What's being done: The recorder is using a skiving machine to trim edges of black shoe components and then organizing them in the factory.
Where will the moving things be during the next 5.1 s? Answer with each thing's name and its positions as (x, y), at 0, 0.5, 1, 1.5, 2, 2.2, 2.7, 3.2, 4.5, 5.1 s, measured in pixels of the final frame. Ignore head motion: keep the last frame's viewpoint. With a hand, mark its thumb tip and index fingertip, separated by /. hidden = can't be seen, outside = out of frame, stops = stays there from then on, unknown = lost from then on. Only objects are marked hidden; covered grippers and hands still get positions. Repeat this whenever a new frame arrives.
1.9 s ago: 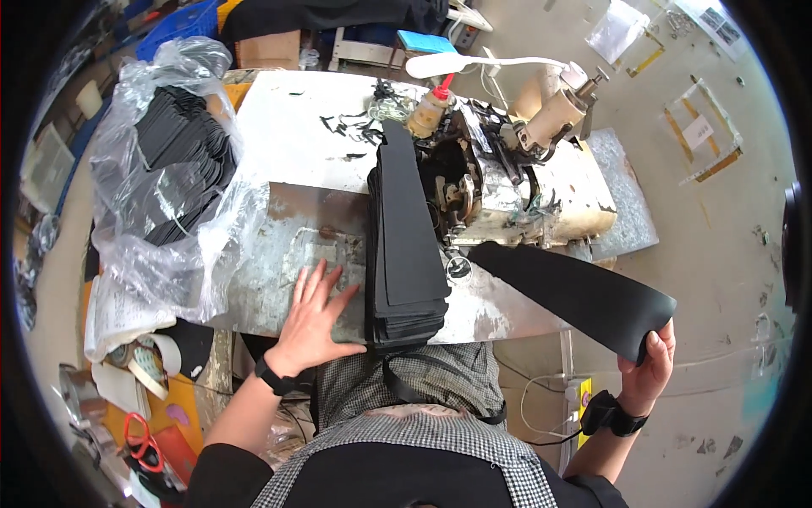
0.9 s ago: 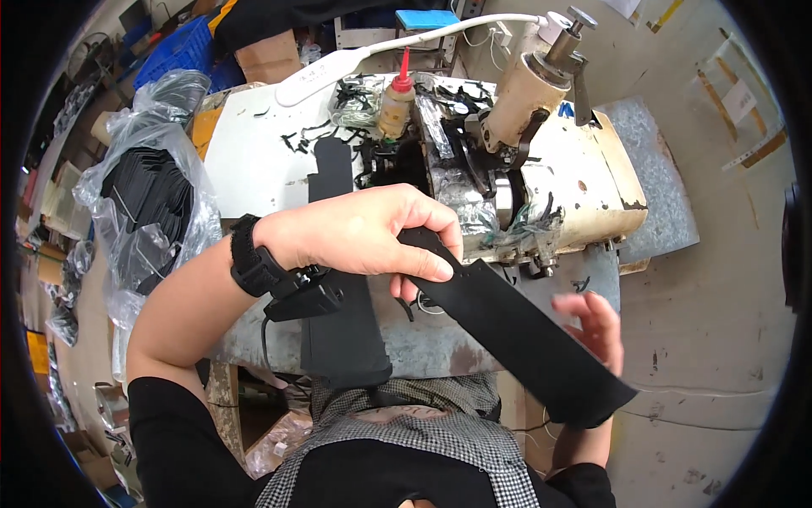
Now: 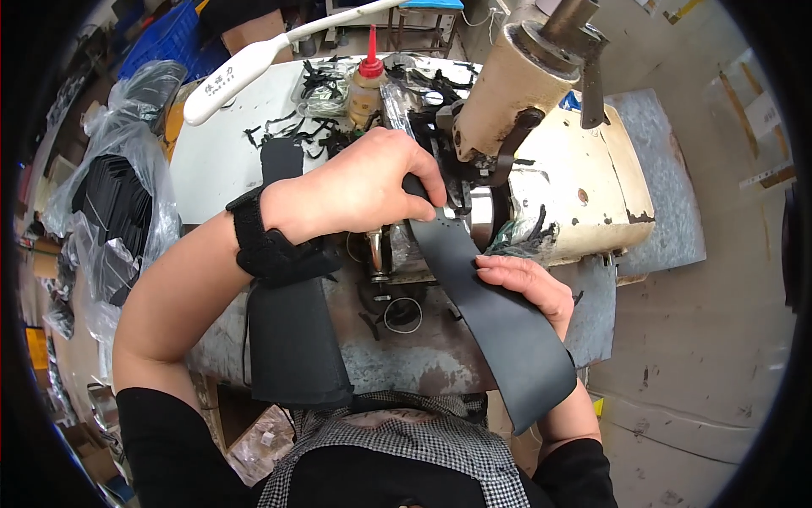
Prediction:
black leather shoe strip: (488, 305) (506, 293) (574, 226) (511, 341) (548, 343) (585, 280) (555, 285) (595, 226) (596, 192) (596, 192)
left hand: (425, 212)/(433, 199) (431, 206)/(438, 190) (451, 240)/(456, 239) (438, 226)/(433, 217) (441, 229)/(435, 217) (456, 267)/(469, 247) (434, 277)/(449, 264) (238, 312)/(237, 285) (295, 395)/(267, 354) (324, 408)/(290, 352)
right hand: (485, 305)/(484, 269) (500, 282)/(493, 255) (567, 209)/(546, 201) (519, 338)/(523, 322) (547, 314)/(552, 301) (600, 290)/(594, 287) (583, 291)/(580, 292) (607, 219)/(602, 215) (569, 269)/(597, 241) (337, 367)/(347, 305)

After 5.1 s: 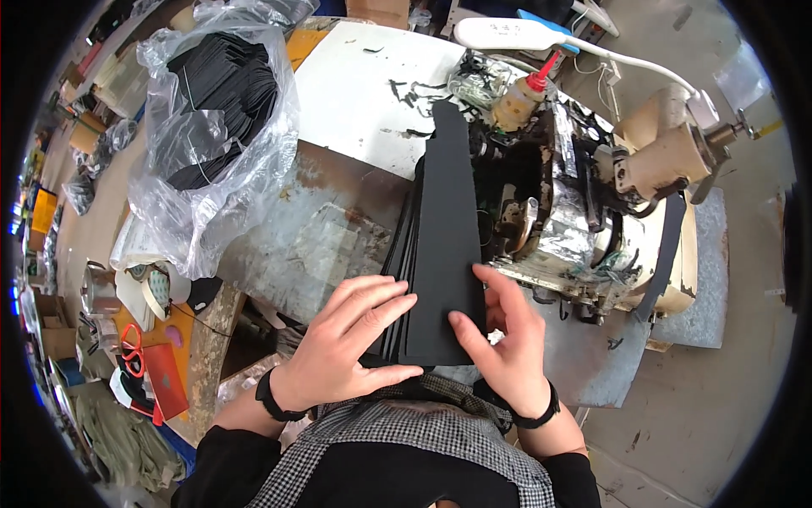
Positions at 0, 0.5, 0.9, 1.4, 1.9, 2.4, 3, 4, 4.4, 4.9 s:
black leather shoe strip: (448, 229) (448, 229) (453, 242) (555, 233) (565, 194) (486, 231) (441, 257) (531, 336) (585, 394) (567, 367)
black leather shoe strip: hidden hidden hidden (528, 262) (550, 229) (518, 207) (459, 237) (456, 271) stops
left hand: (412, 369)/(415, 300) (411, 371)/(413, 301) (407, 361)/(410, 304) (399, 363)/(403, 327) (447, 288)/(457, 220) (436, 275)/(450, 199) (416, 169)/(417, 133) (476, 269)/(493, 255) (420, 335)/(448, 268) (275, 352)/(291, 280)
right hand: (445, 330)/(478, 273) (436, 371)/(449, 305) (470, 343)/(473, 315) (598, 318)/(604, 295) (646, 275)/(661, 244) (593, 334)/(608, 311) (488, 369)/(493, 351) (548, 359)/(557, 343) (606, 420)/(616, 404) (626, 391)/(624, 380)

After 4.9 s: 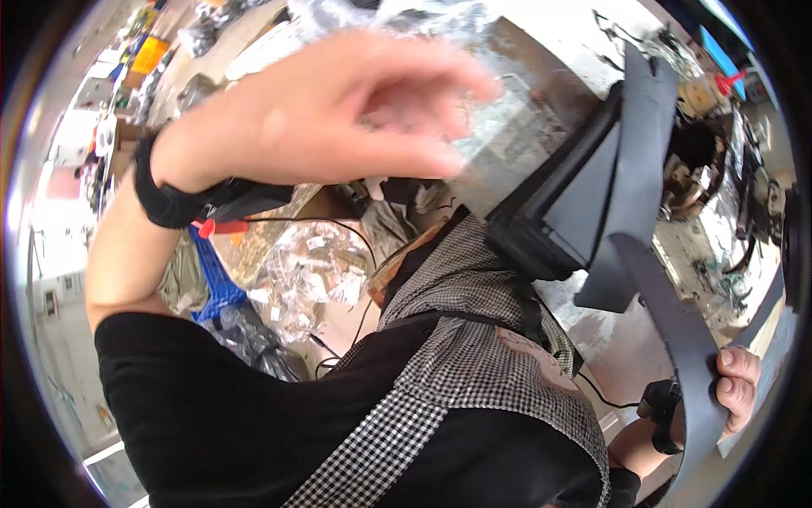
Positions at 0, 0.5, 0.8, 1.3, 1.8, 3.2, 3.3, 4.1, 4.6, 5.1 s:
black leather shoe strip: (688, 349) (715, 308) (726, 346) (759, 382) (771, 298) (763, 327) (760, 324) (764, 319) hidden hidden
black leather shoe strip: (638, 178) (638, 178) (638, 178) (638, 178) (638, 178) (638, 178) (638, 178) (599, 180) (720, 220) (714, 317)
left hand: (428, 165)/(485, 98) (308, 396)/(307, 377) (222, 423)/(254, 353) (743, 236)/(744, 184) (726, 225)/(725, 223) (714, 236)/(716, 234) (714, 234)/(718, 230) (603, 103)/(649, 62) (745, 184)/(743, 165) (728, 221)/(728, 215)
right hand: (710, 410)/(720, 394) (745, 374)/(749, 360) (746, 399)/(755, 387) (714, 395)/(725, 397) (715, 321)/(727, 310) (712, 350)/(726, 340) (711, 343)/(725, 331) (755, 331)/(755, 331) (716, 298)/(757, 278) (710, 308)/(727, 290)

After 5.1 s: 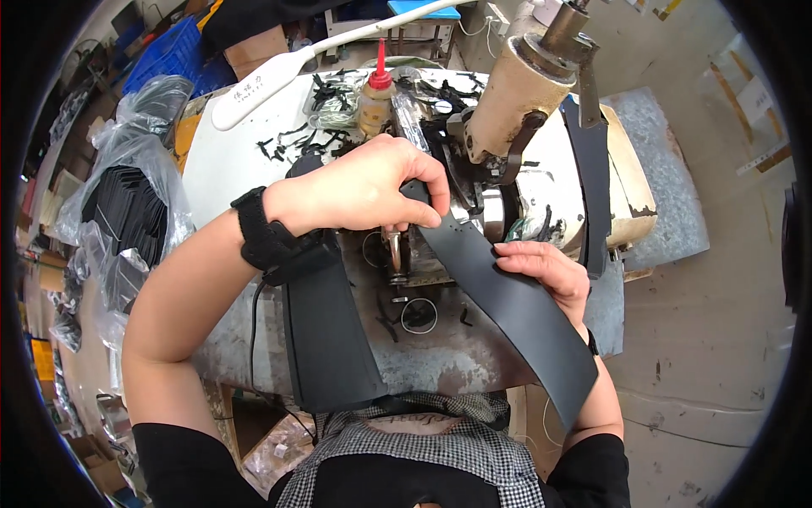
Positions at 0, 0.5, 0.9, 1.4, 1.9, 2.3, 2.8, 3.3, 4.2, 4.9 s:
black leather shoe strip: (507, 298) (586, 234) (547, 339) (530, 326) (518, 320) (651, 301) (599, 184) (588, 187) stops
black leather shoe strip: (324, 298) (324, 298) (324, 298) (324, 298) (324, 298) (324, 298) (324, 298) (311, 286) (460, 326) (390, 306)
left hand: (439, 228)/(437, 220) (462, 234)/(457, 228) (448, 227)/(452, 226) (432, 219)/(432, 211) (442, 249)/(446, 231) (422, 232)/(437, 211) (302, 223)/(306, 156) (306, 195)/(302, 139) (456, 294)/(448, 299) (431, 260)/(424, 262)
right hand: (504, 287)/(503, 261) (565, 208)/(538, 200) (541, 312)/(543, 296) (539, 305)/(541, 289) (524, 310)/(529, 296) (642, 264)/(638, 250) (614, 192)/(612, 195) (582, 228)/(583, 223) (499, 268)/(487, 249) (469, 287)/(465, 258)

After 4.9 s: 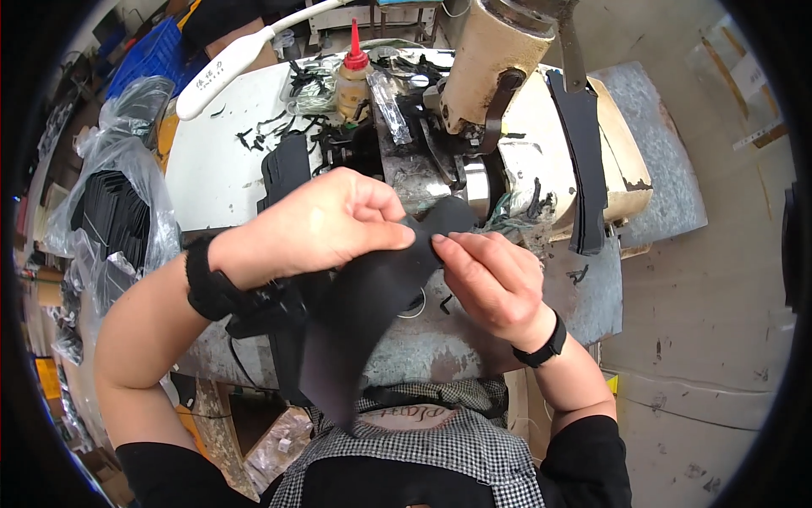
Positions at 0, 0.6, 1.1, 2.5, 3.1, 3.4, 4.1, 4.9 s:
black leather shoe strip: (368, 292) (367, 229) (395, 248) (652, 209) (532, 281) (658, 184) (582, 157) (582, 157)
black leather shoe strip: (289, 260) (289, 260) (289, 260) (289, 260) (289, 260) (289, 260) (327, 272) (300, 263)
stack of black leather strips: (294, 279) (294, 279) (294, 279) (294, 279) (294, 279) (294, 279) (294, 279) (281, 290)
left hand: (411, 241)/(404, 244) (425, 188)/(418, 179) (444, 187)/(434, 186) (462, 213)/(461, 240) (452, 209)/(448, 235) (387, 192)/(393, 198) (289, 201)/(280, 147) (298, 313)/(300, 279)
right hand: (456, 269)/(448, 238) (458, 232)/(451, 211) (480, 224)/(474, 205) (601, 209)/(598, 193) (498, 245)/(497, 220) (623, 178)/(615, 178) (614, 213)/(623, 195) (304, 323)/(323, 286)

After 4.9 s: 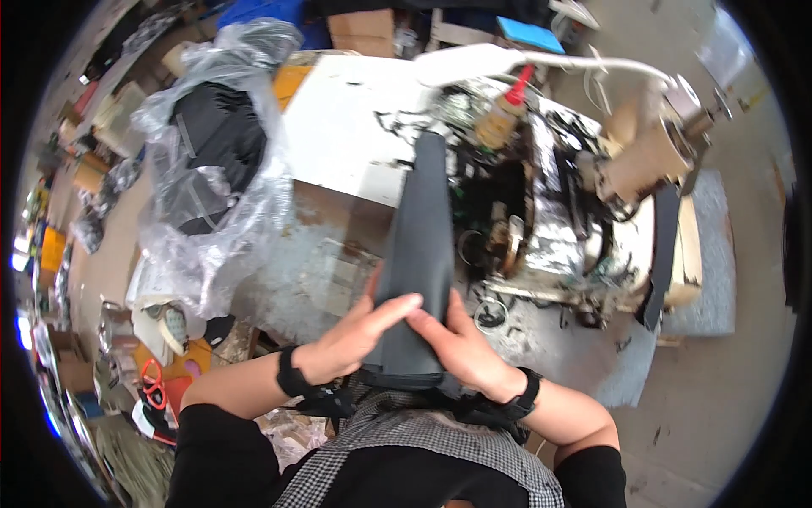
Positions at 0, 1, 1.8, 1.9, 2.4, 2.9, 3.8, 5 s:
black leather shoe strip: (419, 254) (503, 271) (547, 343) (550, 347) (558, 350) (489, 316) (503, 241) (546, 316)
stack of black leather strips: (414, 273) (448, 254) stops
left hand: (415, 299)/(408, 268) (482, 221)/(477, 203) (565, 300)/(553, 307) (568, 304)/(556, 311) (590, 293)/(577, 303) (560, 282)/(542, 285) (561, 226)/(554, 219) (584, 252)/(564, 255)
right hand: (413, 309)/(426, 283) (543, 365)/(551, 360) (570, 305)/(576, 282) (571, 311)/(579, 287) (603, 299)/(608, 281) (580, 293)/(593, 275) (574, 274)/(584, 259) (617, 267)/(619, 249)

